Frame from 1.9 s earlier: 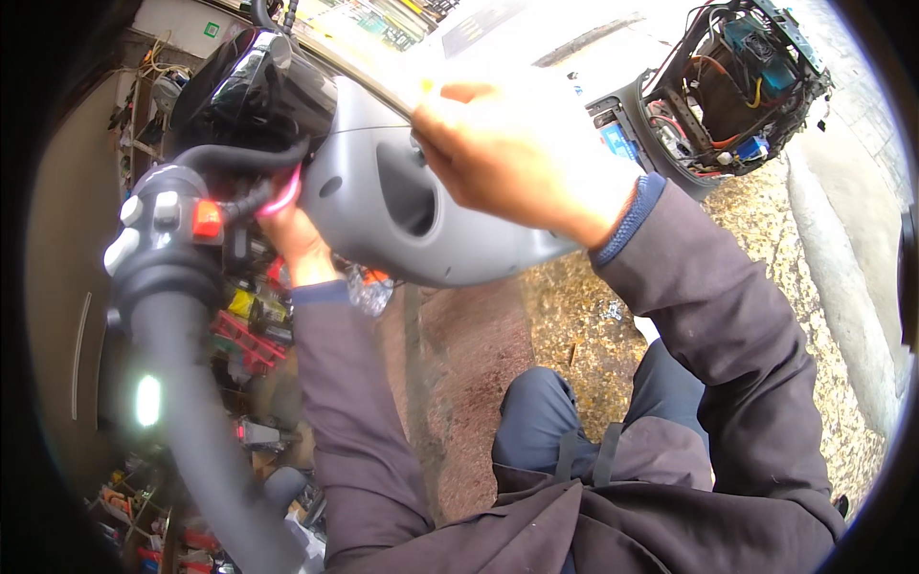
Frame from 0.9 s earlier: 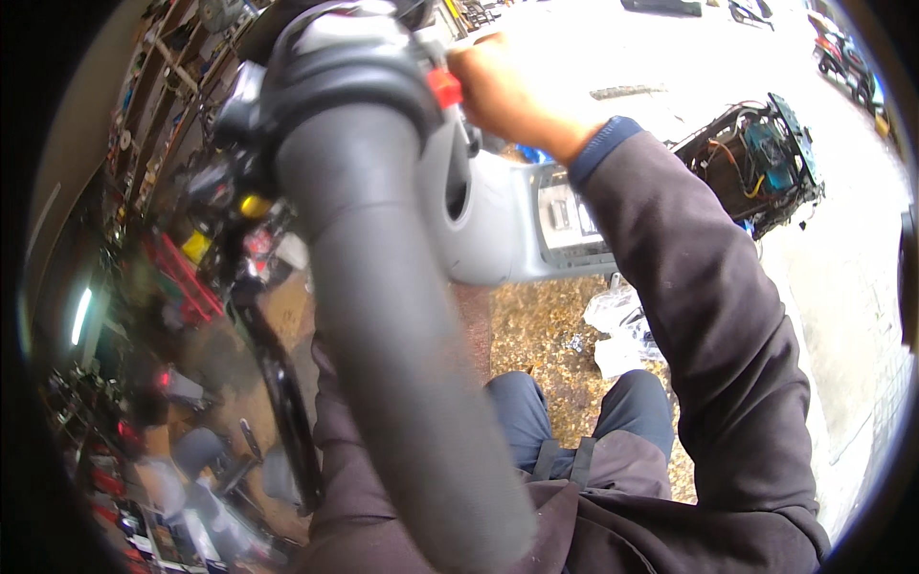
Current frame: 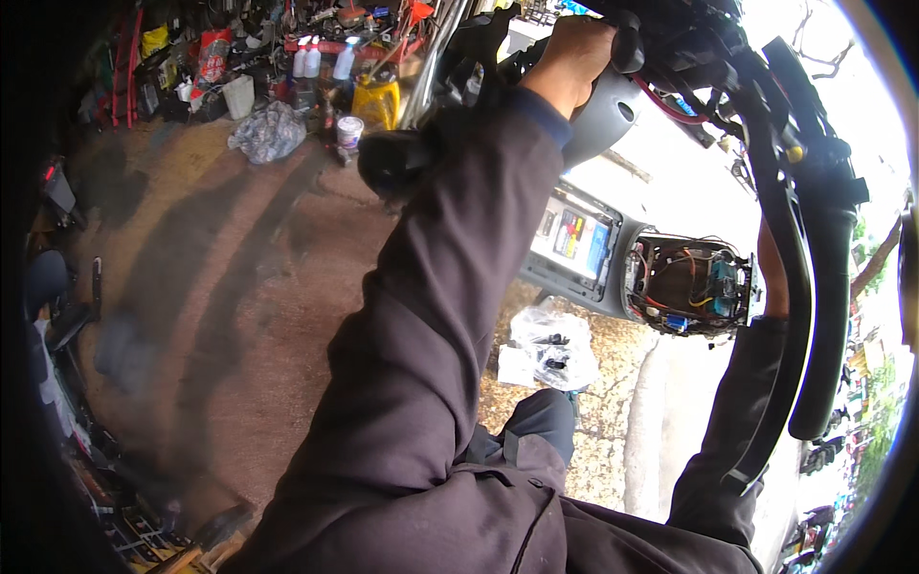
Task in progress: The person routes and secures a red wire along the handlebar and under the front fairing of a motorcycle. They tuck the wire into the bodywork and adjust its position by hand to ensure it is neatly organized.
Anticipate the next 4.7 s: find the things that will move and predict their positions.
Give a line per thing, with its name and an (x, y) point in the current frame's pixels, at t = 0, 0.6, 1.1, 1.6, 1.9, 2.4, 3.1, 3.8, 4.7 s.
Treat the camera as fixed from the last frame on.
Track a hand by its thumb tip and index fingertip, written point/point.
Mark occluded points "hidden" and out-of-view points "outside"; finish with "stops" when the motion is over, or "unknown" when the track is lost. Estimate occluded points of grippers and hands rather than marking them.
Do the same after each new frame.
left hand: (622, 24)/(623, 42) (624, 42)/(637, 55) (632, 110)/(629, 97) (678, 192)/(672, 203) (656, 89)/(656, 93) (653, 61)/(646, 63) (657, 88)/(659, 63) (631, 42)/(617, 34) (595, 19)/(585, 24)
right hand: (774, 171)/(772, 159) (780, 180)/(779, 171) (796, 282)/(796, 265) (731, 274)/(730, 258) (774, 267)/(769, 258) (793, 198)/(788, 192) (786, 207)/(783, 202) (739, 132)/(740, 128) (702, 108)/(705, 107)

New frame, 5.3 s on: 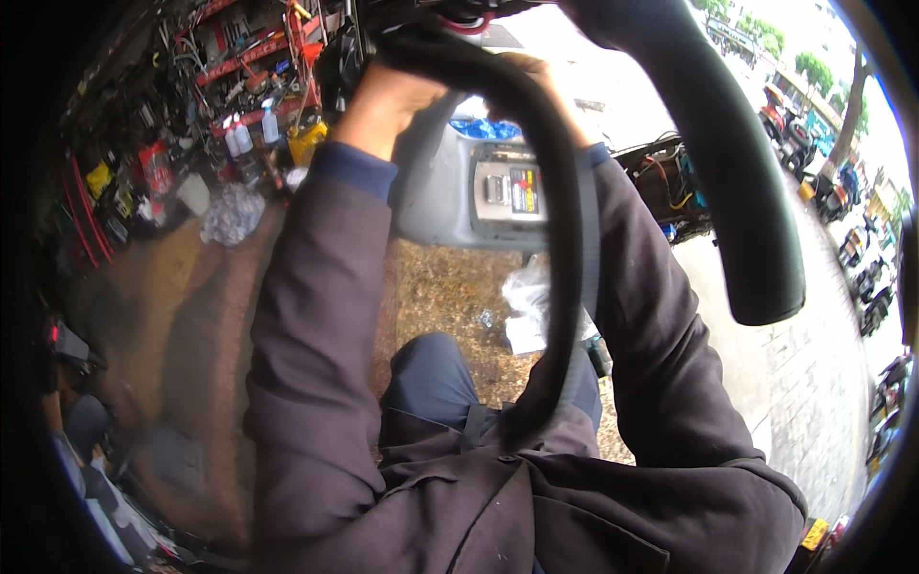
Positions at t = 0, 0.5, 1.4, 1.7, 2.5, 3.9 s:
left hand: (459, 48)/(454, 60) (455, 43)/(448, 53) (437, 43)/(436, 60) (433, 41)/(433, 58) stops
right hand: (479, 64)/(473, 76) (466, 71)/(453, 75) (453, 75)/(447, 74) (458, 68)/(453, 69) stops

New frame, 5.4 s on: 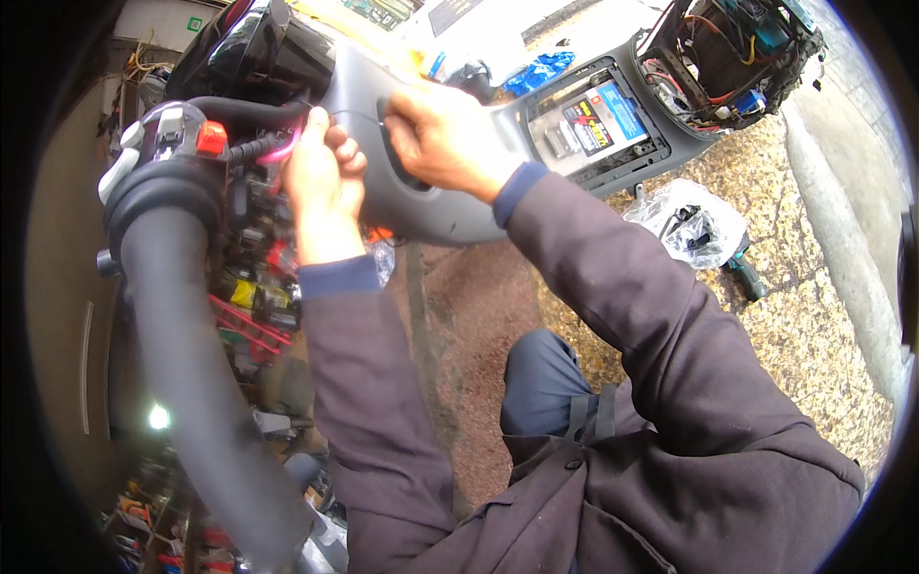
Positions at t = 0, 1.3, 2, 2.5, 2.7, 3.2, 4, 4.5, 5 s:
black zip tie: (352, 113) (319, 103) (325, 90) (336, 89) (338, 88) (336, 92) (333, 83) (323, 132) (313, 112)
left hand: (315, 107)/(328, 119) (302, 114)/(288, 118) (301, 114)/(284, 113) (296, 119)/(288, 116) (297, 115)/(291, 113) (298, 134)/(294, 130) (283, 136)/(287, 120) (288, 137)/(280, 124) (302, 130)/(288, 127)
right hand: (384, 122)/(392, 115) (348, 91)/(349, 80) (373, 70)/(371, 58) (370, 84)/(375, 80) (368, 84)/(376, 82) (366, 85)/(374, 83) (364, 77)/(370, 66) (367, 158)/(375, 153) (317, 120)/(342, 100)

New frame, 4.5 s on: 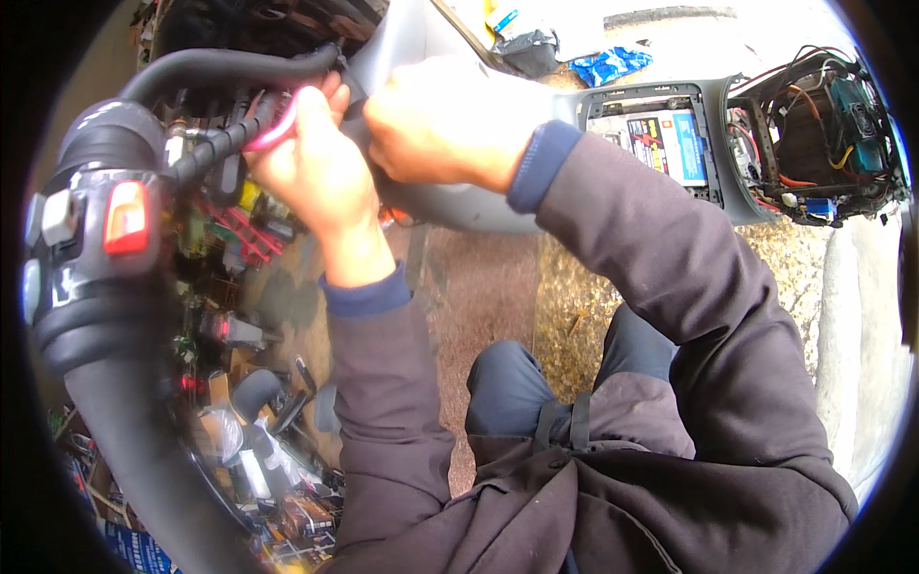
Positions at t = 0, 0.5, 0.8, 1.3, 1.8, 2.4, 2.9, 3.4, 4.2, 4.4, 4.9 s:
red wire: (279, 128) (286, 123) (289, 124) (291, 124) (288, 124) (290, 120) (289, 119) (295, 113) (305, 104) (305, 104) (304, 94)
black zip tie: (353, 89) (345, 63) (348, 63) (353, 63) (352, 42) hidden hidden hidden hidden hidden hidden
left hand: (305, 92)/(300, 70) (325, 85)/(308, 76) (325, 75)/(294, 75) (333, 69)/(293, 76) (322, 81)/(323, 75) (319, 79)/(311, 71) (349, 55)/(324, 55) (356, 79)/(352, 79) (350, 61)/(347, 44) (345, 47)/(351, 34) (334, 51)/(346, 32)
right hand: (399, 136)/(411, 129) (347, 75)/(386, 55) (348, 69)/(381, 62) (365, 76)/(374, 56) (343, 98)/(359, 89) (348, 110)/(341, 78) (347, 86)/(370, 39) (344, 102)/(360, 54) (414, 24)/(404, 6) (396, 19)/outside (355, 34)/(358, 2)

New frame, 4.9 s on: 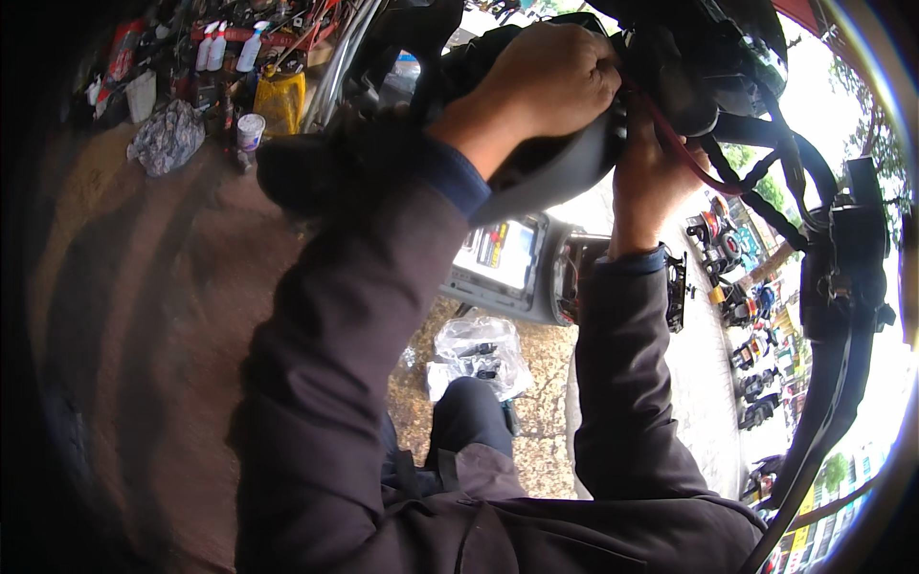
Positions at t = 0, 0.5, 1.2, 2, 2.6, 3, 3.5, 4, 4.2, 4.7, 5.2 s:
red wire: (672, 136) (658, 115) (663, 121) (652, 100) (652, 102) (629, 79) (648, 105) (640, 112) (643, 116) (640, 99) (633, 91)
left hand: (610, 72)/(610, 68) (573, 61)/(592, 47) (613, 73)/(621, 67) (601, 81)/(609, 48) (584, 83)/(614, 52) (582, 72)/(597, 51) (576, 78)/(578, 63) (571, 74)/(591, 67) (568, 81)/(585, 77) (578, 72)/(584, 63) (565, 76)/(567, 67)
right hand: (638, 101)/(651, 90) (642, 95)/(667, 86) (638, 113)/(651, 97) (639, 153)/(648, 141) (627, 146)/(650, 131) (658, 159)/(664, 136) (667, 163)/(676, 143) (644, 166)/(660, 156) (645, 148)/(653, 144) (624, 137)/(645, 129) (639, 145)/(658, 131)

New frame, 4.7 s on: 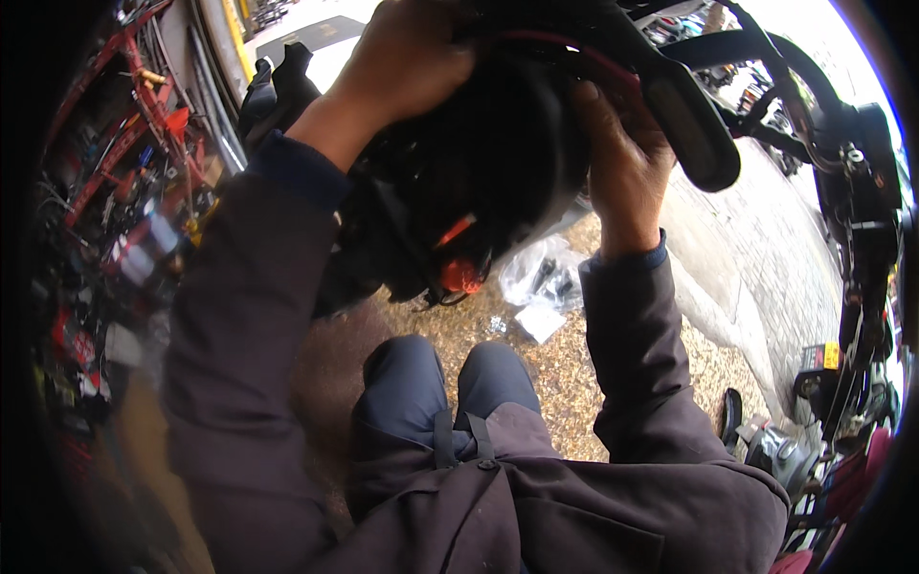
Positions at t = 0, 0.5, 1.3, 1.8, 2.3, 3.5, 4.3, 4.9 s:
red wire: (567, 46) (554, 38) (473, 70) (416, 74) (418, 89) (452, 123) (481, 112) (441, 76)
left hand: (471, 41)/(465, 23) (463, 57)/(451, 39) (438, 64)/(468, 66) (310, 69)/(330, 78) (327, 91)/(343, 96) (416, 134)/(431, 136) (432, 134)/(459, 133) (375, 59)/(396, 73)
right hand: (574, 93)/(586, 64) (591, 85)/(600, 59) (612, 177)/(627, 146) (601, 276)/(626, 253) (384, 163)/(403, 150) (445, 107)/(465, 110) (463, 108)/(474, 135) (485, 104)/(465, 122)

